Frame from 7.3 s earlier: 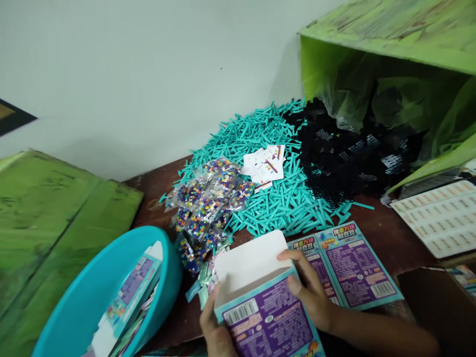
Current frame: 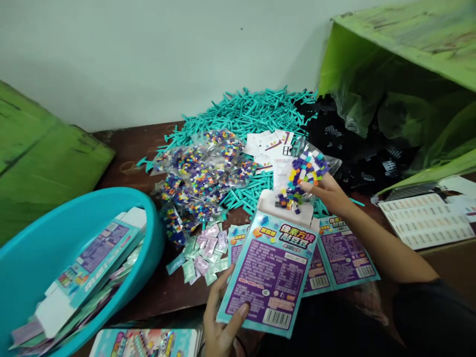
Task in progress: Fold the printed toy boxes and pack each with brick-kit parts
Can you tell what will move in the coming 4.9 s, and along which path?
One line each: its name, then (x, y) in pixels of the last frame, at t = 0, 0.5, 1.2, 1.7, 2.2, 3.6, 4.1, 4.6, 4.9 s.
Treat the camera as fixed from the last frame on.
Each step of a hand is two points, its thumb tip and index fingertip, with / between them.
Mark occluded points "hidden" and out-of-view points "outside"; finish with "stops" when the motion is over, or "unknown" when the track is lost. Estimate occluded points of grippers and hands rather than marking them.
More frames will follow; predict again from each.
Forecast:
teal and purple toy box with open flaps: (269, 273) (270, 265) (298, 283) (306, 276) (304, 301) (304, 312) (305, 308) (304, 304) (304, 303)
clear bag of colourful bricks: (305, 177) (304, 190) (326, 199) (327, 206) (304, 249) hidden hidden hidden hidden
white instruction sheet: (282, 177) (282, 188) (294, 206) (295, 213) (278, 251) hidden hidden hidden hidden
black grid baseplate: hidden (293, 171) (305, 180) (305, 187) (282, 236) (289, 252) (289, 263) (285, 267) (286, 271)
teal toy hammer: hidden hidden hidden hidden (295, 232) (297, 236) (300, 261) (297, 264) (297, 269)
left hand: (246, 296)/(230, 269) (250, 294)/(232, 270) outside/(252, 293) (282, 327)/(268, 278) (284, 280)/(262, 249) (307, 286)/(282, 243) (305, 284)/(285, 274) (306, 282)/(283, 255) (306, 286)/(285, 263)
right hand: (297, 187)/(295, 162) (295, 200)/(297, 191) (312, 216)/(312, 188) (322, 210)/(322, 195) (305, 247)/(303, 230) (303, 244)/(288, 228) (306, 246)/(302, 247) (305, 263)/(295, 261) (306, 268)/(315, 280)

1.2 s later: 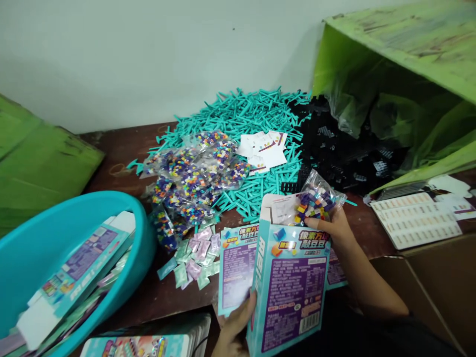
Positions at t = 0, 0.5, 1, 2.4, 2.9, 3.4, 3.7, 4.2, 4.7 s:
teal and purple toy box with open flaps: (290, 286) (297, 278) (293, 305) (293, 317) (294, 312) (293, 308) (294, 307) (294, 300) (294, 301)
clear bag of colourful bricks: (316, 201) (317, 209) (294, 252) hidden hidden hidden hidden hidden hidden
white instruction sheet: (285, 209) (285, 216) (268, 255) hidden hidden hidden hidden hidden hidden
black grid baseplate: (295, 182) (295, 190) (272, 239) (280, 255) (279, 267) (276, 271) (276, 275) hidden hidden
teal toy hammer: hidden hidden (285, 235) (287, 239) (291, 265) (287, 268) (288, 272) hidden hidden
left hand: outside/(244, 298) (272, 331)/(259, 282) (275, 284)/(254, 252) (297, 289)/(272, 246) (295, 288)/(276, 278) (296, 286)/(274, 259) (297, 289)/(276, 267) (289, 291)/(272, 256) (282, 308)/(238, 266)
right hand: (302, 219)/(303, 191) (312, 213)/(312, 197) (295, 250)/(293, 233) (294, 247)/(278, 231) (297, 249)/(292, 251) (296, 266)/(286, 265) (296, 272)/(305, 283) (302, 261)/(297, 259) (303, 283)/(312, 230)

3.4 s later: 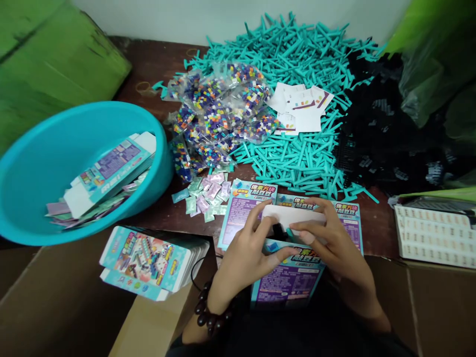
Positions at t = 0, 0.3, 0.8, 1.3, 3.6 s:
teal and purple toy box with open flaps: (287, 268) (288, 267) (289, 262) (287, 262) (313, 297)
left hand: (295, 251)/(280, 221) (295, 254)/(280, 229) (286, 253)/(278, 217) (275, 264)/(243, 215) (278, 295)/(338, 321)
right hand: (301, 234)/(290, 230) (299, 240)/(303, 252) (310, 233)/(303, 229) (301, 251)/(324, 208) (297, 313)/(286, 286)

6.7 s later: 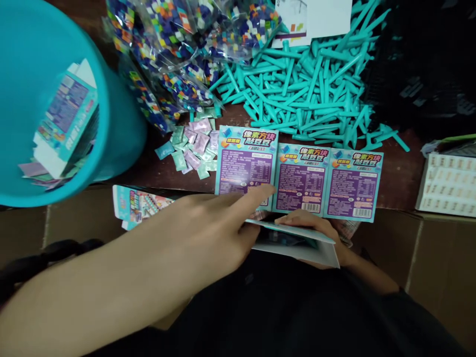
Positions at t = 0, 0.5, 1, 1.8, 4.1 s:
teal and purple toy box with open flaps: (294, 241) (297, 240) (299, 241) (303, 242) (272, 235)
left hand: (235, 224)/(241, 229) (249, 219)/(254, 226) (244, 218)/(256, 226) (242, 240)/(290, 227) (256, 292)/(274, 252)

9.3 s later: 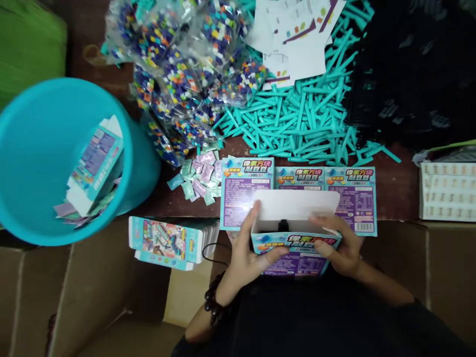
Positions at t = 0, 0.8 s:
left hand: (284, 251)/(255, 209) (185, 192)/(178, 193)
right hand: (314, 243)/(313, 218) (312, 230)/(308, 222)

